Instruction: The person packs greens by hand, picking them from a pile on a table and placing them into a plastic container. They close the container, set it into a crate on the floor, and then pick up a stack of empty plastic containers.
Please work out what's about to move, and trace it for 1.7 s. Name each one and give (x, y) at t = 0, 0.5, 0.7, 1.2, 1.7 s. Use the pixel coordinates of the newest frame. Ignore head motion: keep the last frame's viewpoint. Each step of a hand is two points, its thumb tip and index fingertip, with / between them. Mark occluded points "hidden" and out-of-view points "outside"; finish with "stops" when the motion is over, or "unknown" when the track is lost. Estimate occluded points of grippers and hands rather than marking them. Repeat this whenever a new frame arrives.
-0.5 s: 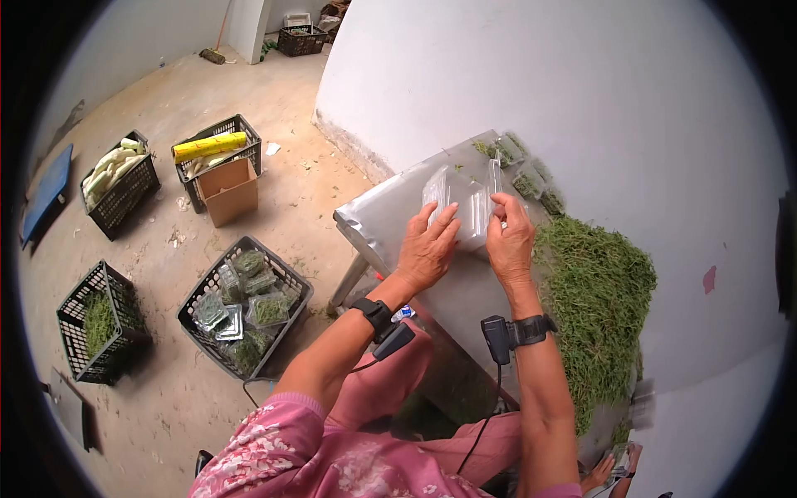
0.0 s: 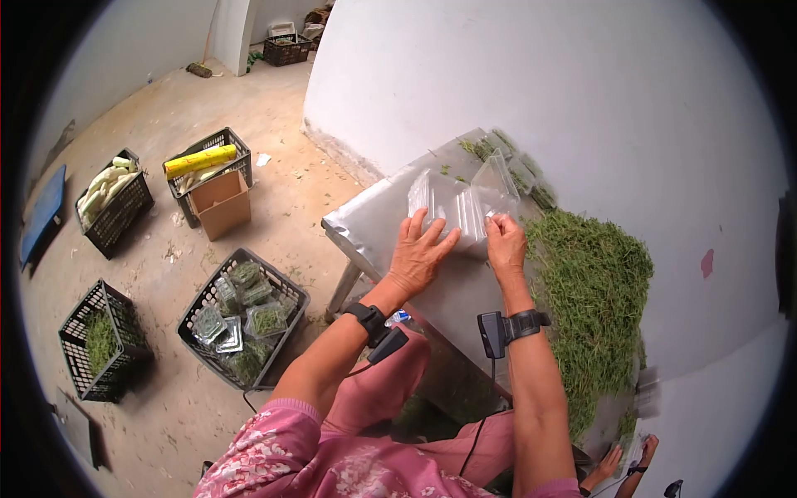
clear plastic clamshell container: (494, 187) (520, 198) (558, 197) (566, 277) (513, 293)
left hand: (438, 249)/(457, 231) (446, 246)/(457, 231) (446, 245)/(457, 231) (455, 257)/(468, 233) (469, 329)/(476, 291)
right hand: (486, 221)/(486, 224) (526, 214)/(519, 215) (574, 212)/(566, 211) (554, 292)/(556, 297) (486, 303)/(489, 308)

